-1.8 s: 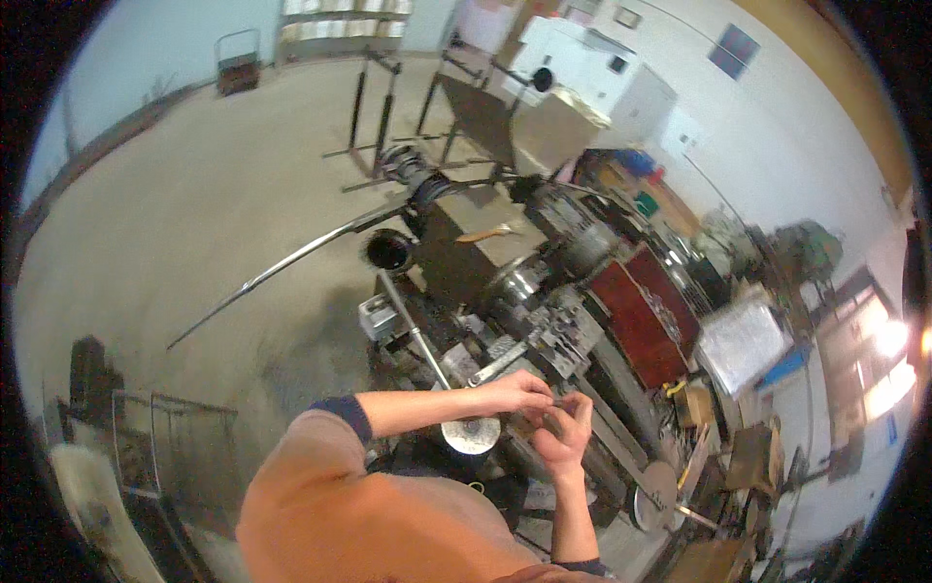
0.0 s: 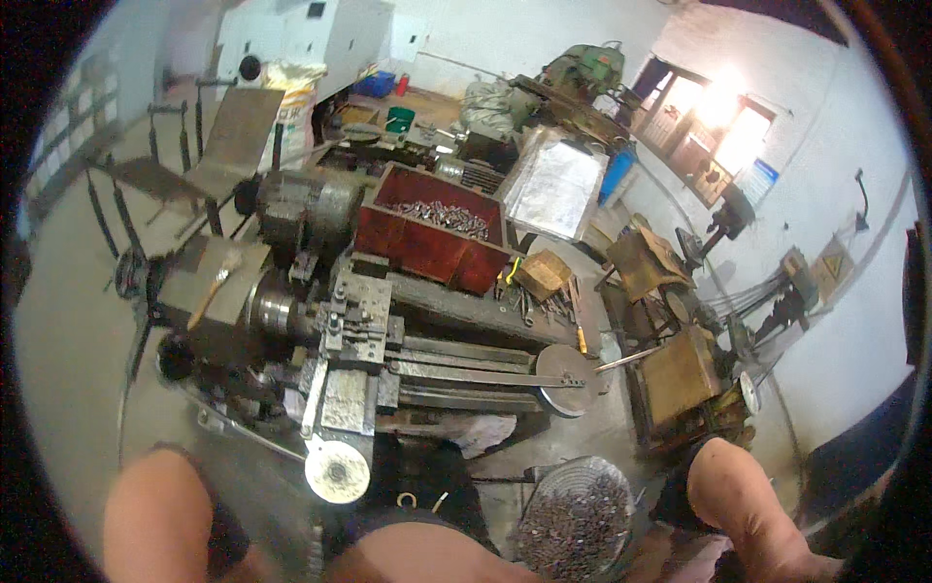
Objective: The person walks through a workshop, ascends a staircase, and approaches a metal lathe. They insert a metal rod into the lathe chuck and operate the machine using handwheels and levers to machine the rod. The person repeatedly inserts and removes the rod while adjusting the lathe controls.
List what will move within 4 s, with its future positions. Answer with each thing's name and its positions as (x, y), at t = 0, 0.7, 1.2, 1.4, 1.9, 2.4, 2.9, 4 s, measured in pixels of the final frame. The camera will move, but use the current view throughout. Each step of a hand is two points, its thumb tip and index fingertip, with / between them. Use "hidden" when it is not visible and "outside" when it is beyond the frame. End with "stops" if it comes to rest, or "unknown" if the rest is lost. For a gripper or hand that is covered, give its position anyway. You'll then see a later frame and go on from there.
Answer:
short metal rod: hidden hidden hidden hidden hidden (341, 431) (308, 316) hidden
long steel chuck lever: (128, 379) (128, 379) (128, 379) (128, 379) (128, 379) (128, 379) (126, 405) (98, 406)

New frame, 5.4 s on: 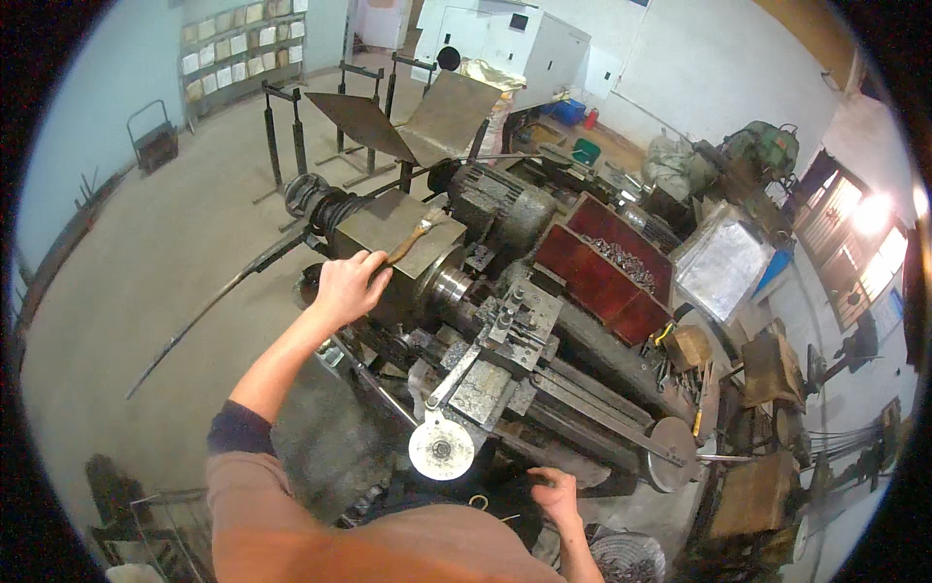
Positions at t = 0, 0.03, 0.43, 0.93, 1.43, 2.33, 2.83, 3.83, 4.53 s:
wooden-handled brush: (409, 242) (410, 242) (406, 246) (463, 313) (465, 310) (392, 244) stops
feed lever with large grey disc: (702, 458) (702, 458) (702, 458) (702, 458) (702, 458) (702, 458) (702, 458) (695, 481) (685, 498)
left hand: (394, 268)/(389, 250) (397, 268)/(392, 248) (394, 274)/(396, 254) (454, 326)/(453, 318) (456, 322)/(456, 318) (373, 262)/(372, 245) (301, 371)/(302, 357) (322, 358)/(316, 351) (303, 340)/(299, 337)
right hand: (537, 489)/(535, 470) (535, 489)/(534, 471) (532, 494)/(532, 476) (532, 498)/(529, 481) (539, 503)/(535, 486) (585, 499)/(586, 482) (715, 482)/(723, 457) (694, 506)/(700, 504) (670, 578)/outside

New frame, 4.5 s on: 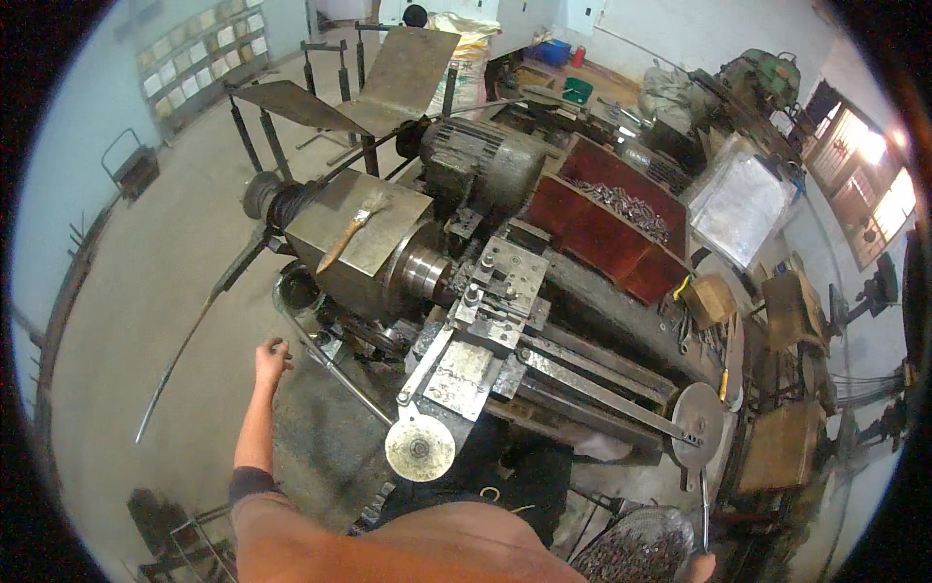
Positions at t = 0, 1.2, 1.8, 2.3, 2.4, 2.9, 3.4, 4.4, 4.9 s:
feed lever with pale disc: (371, 407) (375, 408) (368, 408) (353, 442) (355, 438) (353, 436) (353, 430) (349, 440) (356, 438)
feed lever with large grey disc: (705, 478) (695, 477) (710, 474) (708, 468) (712, 473) (696, 474) (694, 476) (714, 455) (716, 464)
lathe tool carriage: (497, 296) (501, 295) (495, 299) (491, 319) (490, 316) (484, 311) (487, 303) (491, 310) (474, 314)
left hand: (286, 339)/(283, 336) (307, 310)/(312, 317) (298, 315)/(304, 316) (250, 416)/(253, 416) (255, 416)/(259, 415) (245, 410)/(250, 409) (243, 395)/(250, 397) (230, 400)/(220, 395) (321, 346)/(312, 334)
right hand: (695, 550)/(699, 556) (671, 562)/(669, 572) (717, 518)/(722, 521) (716, 520)/(720, 523) (716, 530)/(720, 533) (686, 550)/(684, 556) (676, 555)/(677, 562) (732, 488)/(738, 490) (695, 517)/(714, 512)

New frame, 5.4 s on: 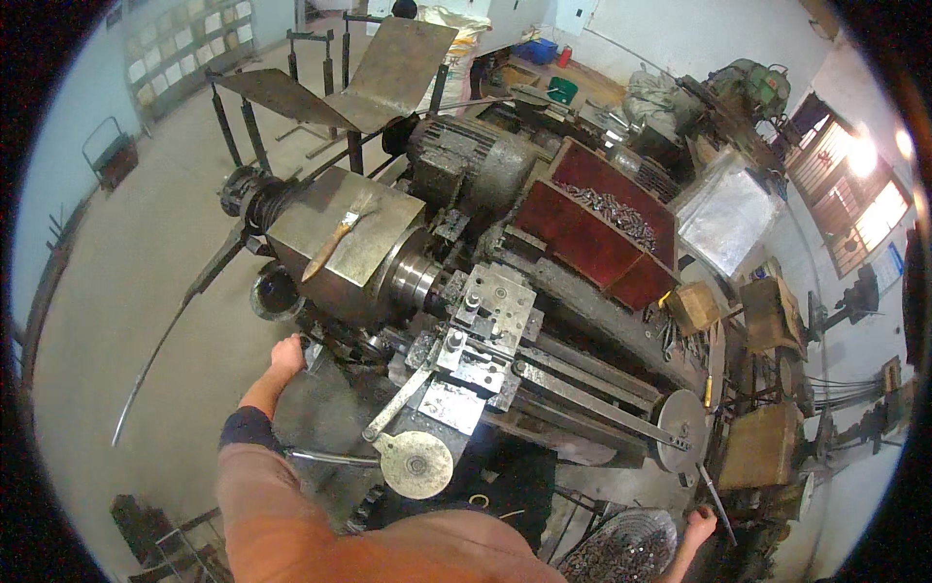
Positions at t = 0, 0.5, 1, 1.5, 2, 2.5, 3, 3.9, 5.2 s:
short metal rod: hidden hidden hidden (445, 281) (460, 329) (471, 367) (487, 375) (448, 297) (463, 293)
long steel chuck lever: (173, 321) (173, 321) (182, 351) (205, 369) (188, 410) (188, 410) (188, 410) (204, 385) (170, 312)
left hand: (304, 351)/(298, 342) (219, 314)/(216, 302) (169, 371)/(170, 386) (219, 373)/(213, 378) (447, 326)/(464, 338) (433, 369)/(435, 355) (265, 353)/(267, 329) (217, 406)/(202, 405) (202, 315)/(200, 300)
right hand: (697, 513)/(702, 508) (601, 333)/(591, 307) (445, 287)/(446, 283) (464, 294)/(454, 280) (477, 375)/(460, 343) (493, 409)/(479, 378) (517, 430)/(491, 383) (462, 301)/(455, 290) (476, 303)/(466, 286)

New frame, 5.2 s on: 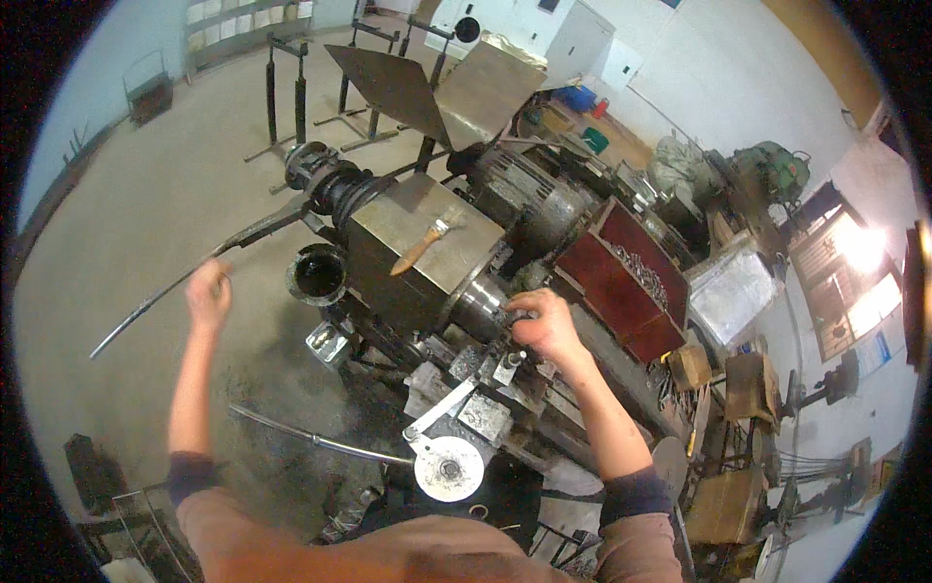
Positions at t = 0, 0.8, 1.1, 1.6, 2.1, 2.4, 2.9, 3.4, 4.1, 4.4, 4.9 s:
feed lever with pale disc: (382, 456) (382, 456) (379, 457) (374, 455) (374, 452) (369, 448) (398, 418) stops
feed lever with large grey disc: (679, 513) (675, 506) (675, 512) (657, 519) (657, 517) (666, 515) (666, 512) (663, 515) (678, 503) (682, 511) (682, 511)
lathe tool carriage: (521, 366) (521, 366) (540, 359) (538, 351) (531, 350) (526, 348) (527, 332) (517, 328) (530, 329) (539, 337) (539, 337)
left hand: (225, 281)/(227, 265) (275, 355)/(271, 336) (250, 391)/(241, 387) (230, 370)/(228, 370) (234, 357)/(231, 356) (235, 372)/(235, 373) (319, 306)/(316, 306) (318, 305)/(318, 306) (320, 301)/(315, 303) (295, 298)/(297, 311) (309, 329)/(299, 319)
right hand: (523, 327)/(516, 310) (676, 520)/(685, 508) (671, 539)/(681, 536) (640, 562)/(642, 562) (640, 562)/(642, 564) (651, 555)/(657, 560) (659, 546)/(662, 552) (641, 562)/(643, 567) (678, 526)/(685, 528) (655, 536)/(677, 531) (638, 533)/(646, 527)

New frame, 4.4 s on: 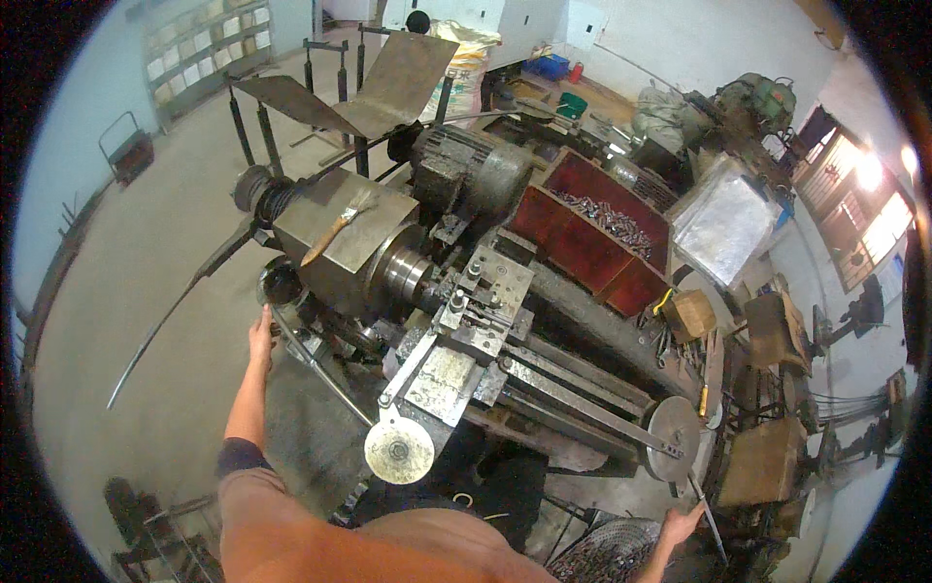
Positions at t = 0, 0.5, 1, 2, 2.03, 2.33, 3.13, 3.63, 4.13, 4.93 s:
long steel chuck lever: (179, 299) (179, 299) (179, 299) (187, 293) (180, 300) (196, 324) (226, 319) (236, 329) (236, 329) hidden
left hand: (268, 306)/(276, 318) (290, 333)/(281, 325) (305, 344)/(299, 341) (182, 294)/(180, 290) (171, 301)/(169, 299) (183, 348)/(175, 357) (228, 280)/(224, 279) (239, 194)/(238, 197) (255, 170)/(252, 171) (229, 185)/(224, 179)
right hand: (678, 510)/(703, 502) (654, 509)/(663, 501) (645, 505)/(650, 498) (456, 309)/(453, 289) (443, 306)/(443, 291) (428, 301)/(431, 288) (501, 274)/(499, 238) (427, 322)/(437, 301) (419, 323)/(429, 305) (383, 333)/(399, 297)

